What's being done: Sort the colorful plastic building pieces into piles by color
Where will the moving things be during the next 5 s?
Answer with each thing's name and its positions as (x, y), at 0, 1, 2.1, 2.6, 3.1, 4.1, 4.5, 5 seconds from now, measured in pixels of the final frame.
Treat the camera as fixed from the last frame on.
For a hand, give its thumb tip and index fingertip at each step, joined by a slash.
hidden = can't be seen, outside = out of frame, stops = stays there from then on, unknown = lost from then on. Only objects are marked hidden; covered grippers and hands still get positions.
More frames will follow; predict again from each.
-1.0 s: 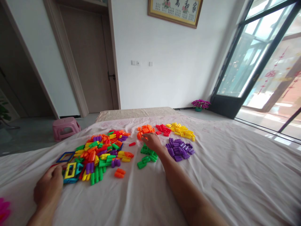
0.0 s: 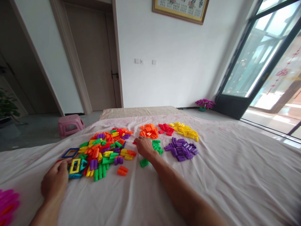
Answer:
orange building piece: (132, 153) (130, 152) (152, 131) hidden hidden hidden hidden hidden
yellow building piece: (127, 154) (127, 154) (127, 154) (125, 153) (128, 151) (121, 157) (134, 140) (176, 129)
yellow building piece: hidden hidden hidden hidden hidden (111, 156) (109, 162) (111, 164)
right hand: (138, 143)/(135, 143) (129, 153)/(130, 148) (155, 133)/(152, 134) (127, 159)/(129, 153) (134, 155)/(131, 149) (120, 164)/(118, 156) (134, 145)/(134, 139) (176, 131)/(177, 127)

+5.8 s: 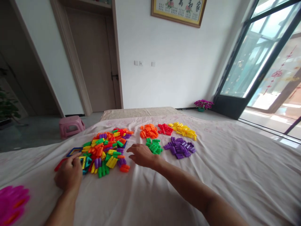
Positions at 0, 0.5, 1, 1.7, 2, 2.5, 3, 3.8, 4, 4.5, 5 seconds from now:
orange building piece: (125, 168) (126, 166) (163, 134) hidden hidden hidden hidden hidden hidden hidden hidden
left hand: (77, 156)/(78, 154) (77, 156)/(79, 154) (77, 156)/(78, 156) (78, 156)/(79, 155) (78, 156)/(79, 155) (79, 156)/(79, 156) (78, 155)/(79, 156) (78, 155)/(80, 155) (78, 155)/(80, 154) (78, 155)/(80, 154) (105, 153)/(107, 147)
right hand: (131, 156)/(127, 152) (125, 169)/(122, 159) (162, 137)/(162, 133) (150, 143)/(146, 143) (143, 147)/(139, 144) (181, 132)/(179, 131) (180, 131)/(177, 130) (132, 150)/(128, 150) (122, 156)/(124, 156) (130, 153)/(132, 152) (129, 151)/(129, 152)

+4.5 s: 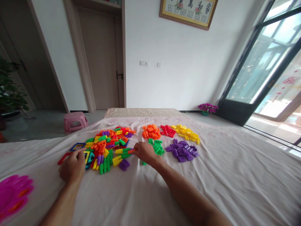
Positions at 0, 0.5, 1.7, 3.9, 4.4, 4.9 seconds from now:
green building piece: (126, 153) (125, 154) (121, 157) (132, 151) hidden hidden
yellow building piece: (119, 151) (117, 154) hidden (122, 159) stops
left hand: (81, 151)/(83, 150) (107, 150)/(109, 145) (120, 151)/(120, 148) (122, 152)/(121, 149) (70, 153)/(69, 148) unknown
right hand: (132, 153)/(134, 152) (131, 150)/(131, 151) (123, 157)/(122, 155) (135, 152)/(132, 152) (156, 137)/(155, 141) (131, 157)/(127, 152)

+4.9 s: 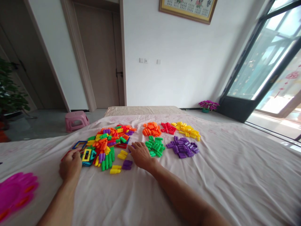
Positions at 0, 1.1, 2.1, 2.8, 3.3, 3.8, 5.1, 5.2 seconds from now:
purple building piece: (127, 164) (127, 164) (129, 160) (180, 133) hidden hidden hidden hidden
purple building piece: (129, 149) (174, 137) hidden hidden hidden hidden hidden hidden
yellow building piece: (123, 154) (123, 154) (123, 154) (123, 154) (123, 154) (121, 155) (165, 129) (176, 128)
right hand: (132, 154)/(128, 150) (175, 139)/(175, 134) (130, 164)/(128, 158) (181, 134)/(181, 131) (151, 139)/(147, 137) (123, 165)/(118, 158) (169, 132)/(166, 130) (180, 131)/(177, 128)

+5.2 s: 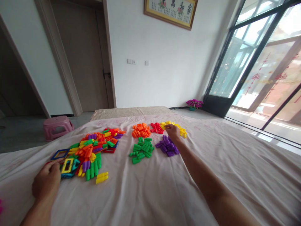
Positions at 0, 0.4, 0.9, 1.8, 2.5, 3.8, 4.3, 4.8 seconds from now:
yellow building piece: (102, 178) (102, 178) (101, 178) (148, 140) hidden hidden hidden hidden
heap of mixed-color building pieces: (94, 148) (94, 148) (94, 148) (94, 148) (94, 148) hidden hidden (103, 159)
left hand: (57, 162)/(60, 161) (57, 161)/(60, 161) (57, 163)/(61, 161) (57, 162)/(60, 161) (73, 158)/(71, 158) unknown
right hand: (167, 130)/(165, 127) (161, 134)/(156, 132) (99, 190)/(100, 179) (149, 143)/(147, 141) (141, 149)/(136, 147) (125, 173)/(116, 176) (125, 173)/(116, 177) (124, 171)/(115, 172)

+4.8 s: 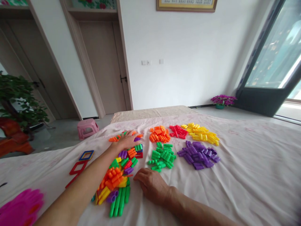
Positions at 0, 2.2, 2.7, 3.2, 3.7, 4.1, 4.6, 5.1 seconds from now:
heap of mixed-color building pieces: (121, 164) (112, 169) (112, 169) (112, 169) (112, 169) (114, 171) (115, 168) (114, 168)
stack of magnetic tiles with yellow frame: (95, 197) (95, 197) (85, 200) (62, 208) outside stops
red square magnetic tile: (79, 167) (85, 161) (72, 174) stops
left hand: (140, 142)/(139, 135) (88, 154)/(85, 151) (90, 203)/(94, 185) (72, 195)/(73, 184) (88, 188)/(92, 175) (114, 194)/(110, 173) (103, 183)/(105, 169) (98, 185)/(103, 178)
right hand: (142, 182)/(133, 182) (140, 180)/(133, 182) (139, 180)/(133, 182) (140, 180)/(133, 182) (139, 181)/(133, 183) (139, 181)/(133, 181) (136, 185)/(132, 185) (118, 204)/(111, 201)

